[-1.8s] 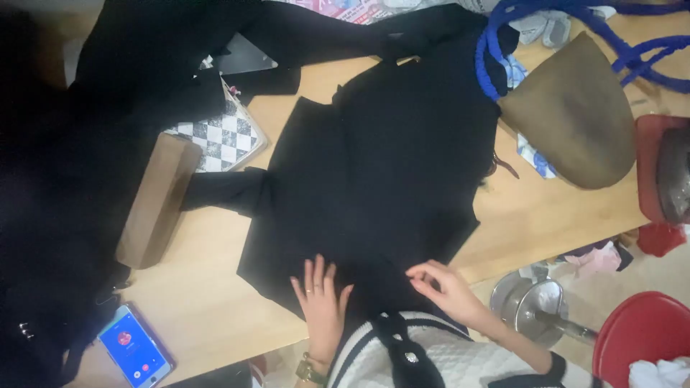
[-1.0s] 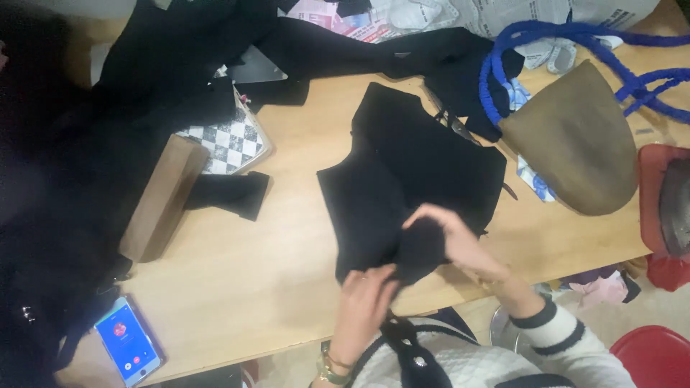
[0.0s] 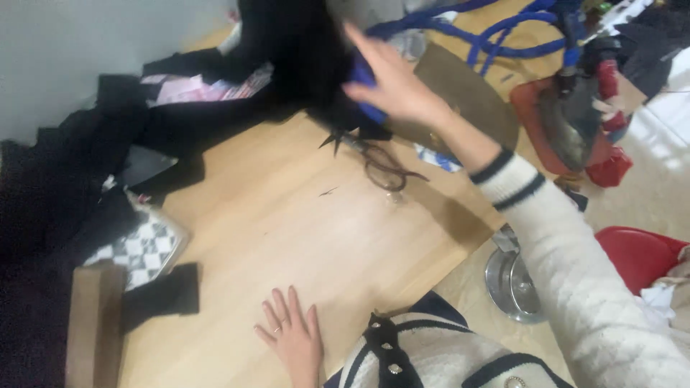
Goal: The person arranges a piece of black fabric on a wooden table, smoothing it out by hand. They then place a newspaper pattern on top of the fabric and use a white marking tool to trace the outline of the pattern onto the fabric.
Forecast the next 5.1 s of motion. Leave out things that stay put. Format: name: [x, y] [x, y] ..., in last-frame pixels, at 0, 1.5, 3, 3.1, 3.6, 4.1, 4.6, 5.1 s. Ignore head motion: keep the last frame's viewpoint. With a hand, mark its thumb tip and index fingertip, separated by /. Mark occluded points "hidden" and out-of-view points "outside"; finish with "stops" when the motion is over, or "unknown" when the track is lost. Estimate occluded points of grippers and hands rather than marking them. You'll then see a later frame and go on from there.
long wooden block: [95, 329] [95, 329] [154, 354] [171, 361] [146, 357] [104, 360] [101, 364] [101, 364]
black fabric sleeve piece: [160, 296] [160, 296] [160, 296] [160, 296] [146, 246] [181, 234] [185, 213] [262, 293]
left hand: [313, 309]/[290, 290] [334, 290]/[303, 278] [175, 373]/[128, 353] [184, 378]/[144, 357] [166, 369]/[136, 343] [129, 355]/[90, 338] [61, 302]/[51, 291] [158, 332]/[160, 326]

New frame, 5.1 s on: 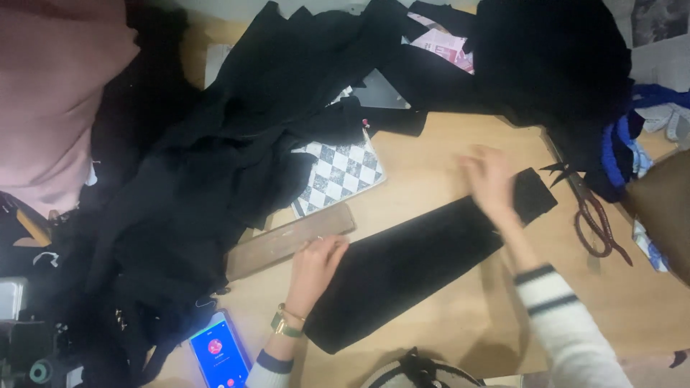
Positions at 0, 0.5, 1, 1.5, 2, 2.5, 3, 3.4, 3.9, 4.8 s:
black fabric sleeve piece: [420, 264] [416, 261] [416, 261] [412, 271] [456, 248] [522, 155] hidden hidden hidden hidden
black fabric sleeve piece: [307, 131] [292, 139] [563, 209] [407, 258] [450, 237] [522, 145] [550, 146] stops
black fabric front panel: [310, 59] [310, 59] [310, 59] [310, 59] [310, 59] [310, 59] [308, 67] [386, 191] [437, 263] [434, 277]
left hand: [347, 246]/[346, 242] [269, 179]/[251, 157] [360, 280]/[362, 247] [318, 309]/[324, 276] [361, 316]/[375, 275] [343, 179]/[344, 151] [289, 127]/[293, 118] [426, 255]/[435, 247] [434, 333]/[433, 308] [372, 291]/[370, 257]
right hand: [466, 162]/[473, 155] [361, 113]/[366, 111] [639, 158]/[641, 163] [530, 177]/[547, 167] [527, 207]/[534, 182] [539, 140]/[555, 126] [456, 155]/[471, 125] [427, 157]/[397, 168] [551, 225]/[542, 218] [592, 290]/[609, 276]

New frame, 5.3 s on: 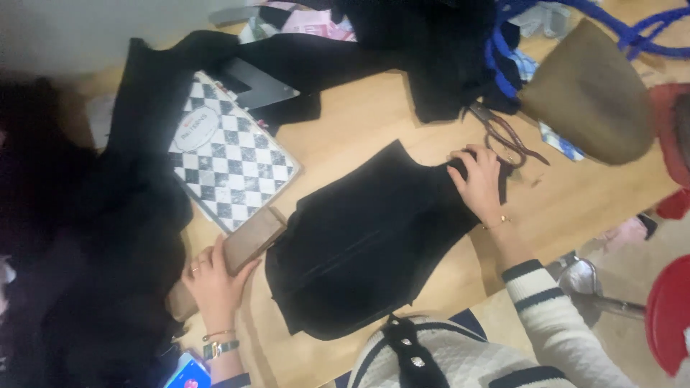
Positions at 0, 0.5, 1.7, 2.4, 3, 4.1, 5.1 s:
long wooden block: [226, 262] [210, 265] [203, 176] stops
black fabric front panel: [372, 237] [390, 127] stops
black fabric front panel: [146, 108] [146, 108] [148, 109] [327, 256] [352, 265] [359, 276] [299, 213]
left hand: [259, 258]/[220, 238] [241, 265]/[190, 251] [124, 161]/[123, 157] [355, 296]/[351, 283] [343, 222]/[338, 221] [358, 259]/[363, 252] [229, 221]/[234, 223]
right hand: [451, 168]/[454, 155] [440, 171]/[440, 156] [450, 172]/[454, 152] [400, 270]/[399, 231] [442, 202]/[439, 178] [408, 274]/[411, 268] [322, 133]/[324, 140]

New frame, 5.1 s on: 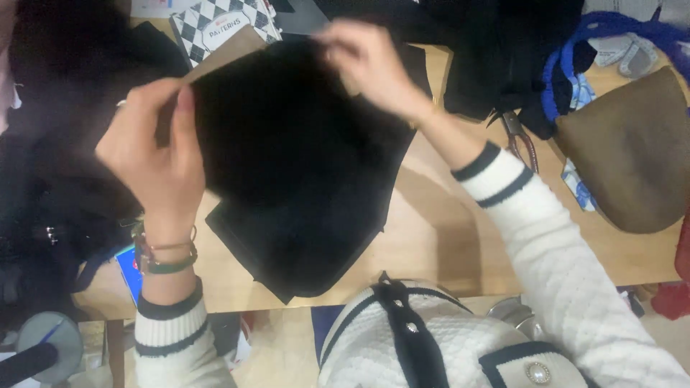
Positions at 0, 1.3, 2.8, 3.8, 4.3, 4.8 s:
black fabric front panel: [280, 135] [317, 175] [352, 197] [360, 200] [358, 201] [356, 193]
left hand: [192, 96]/[199, 102] [355, 173]/[359, 156] [355, 103]/[360, 90] [409, 116]/[415, 109] [408, 125]/[421, 107] [414, 229]/[430, 207]
right hand: [328, 61]/[328, 68] [369, 221]/[386, 211] [400, 208]/[419, 202] [406, 240]/[413, 227] [397, 245]/[404, 233] [400, 246]/[405, 233]

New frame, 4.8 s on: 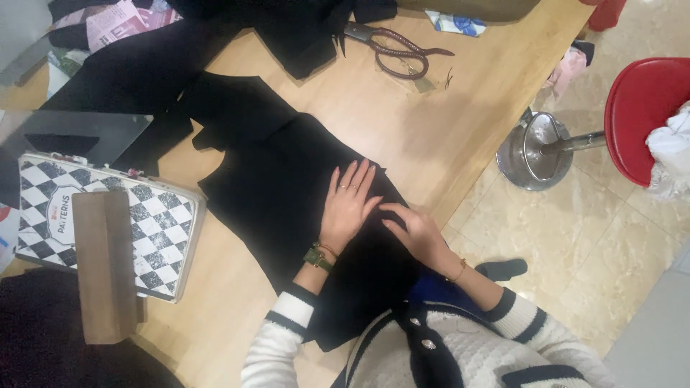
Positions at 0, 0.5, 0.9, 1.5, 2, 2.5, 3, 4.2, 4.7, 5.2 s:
black fabric front panel: [313, 221] [316, 221] [322, 217] [314, 218] [282, 251] [280, 265] [275, 261] [276, 253] stops
left hand: [382, 197]/[375, 168] [370, 190]/[365, 165] [321, 138]/[288, 132] [335, 163]/[300, 152] [330, 240]/[306, 211] [296, 206]/[276, 208] [280, 215]/[281, 218] [316, 191]/[303, 187] [308, 205]/[305, 209] [309, 209]/[309, 211]
right hand: [386, 221]/[379, 207] [377, 207]/[370, 183] [381, 205]/[370, 186] [384, 205]/[369, 189] [381, 252]/[361, 244] [286, 147]/[258, 112] [266, 120]/[258, 119] [310, 104]/[298, 104] [307, 112]/[299, 110] [308, 114]/[299, 110]

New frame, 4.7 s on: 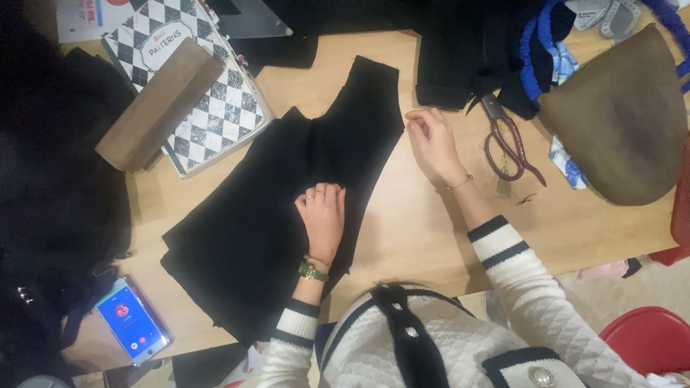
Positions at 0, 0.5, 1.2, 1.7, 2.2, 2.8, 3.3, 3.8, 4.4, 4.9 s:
black fabric front panel: [291, 203] [289, 203] [286, 202] [294, 185] [291, 189] [295, 194] [296, 200] [297, 192] [301, 199] [304, 194]
left hand: [342, 190]/[338, 191] [341, 194]/[340, 196] [355, 191]/[356, 165] [342, 247]/[341, 231] [298, 286]/[301, 277] [311, 296]/[311, 293] [322, 298]/[317, 291] [356, 218]/[360, 202] [367, 138]/[374, 122] [369, 97]/[363, 84]
right hand: [408, 125]/[403, 118] [407, 127]/[403, 118] [418, 183]/[416, 169] [410, 211]/[408, 197] [367, 226]/[362, 219] [367, 227]/[360, 224] [371, 233]/[364, 229] [369, 246]/[367, 230] [353, 256]/[354, 235] [357, 255]/[357, 233]

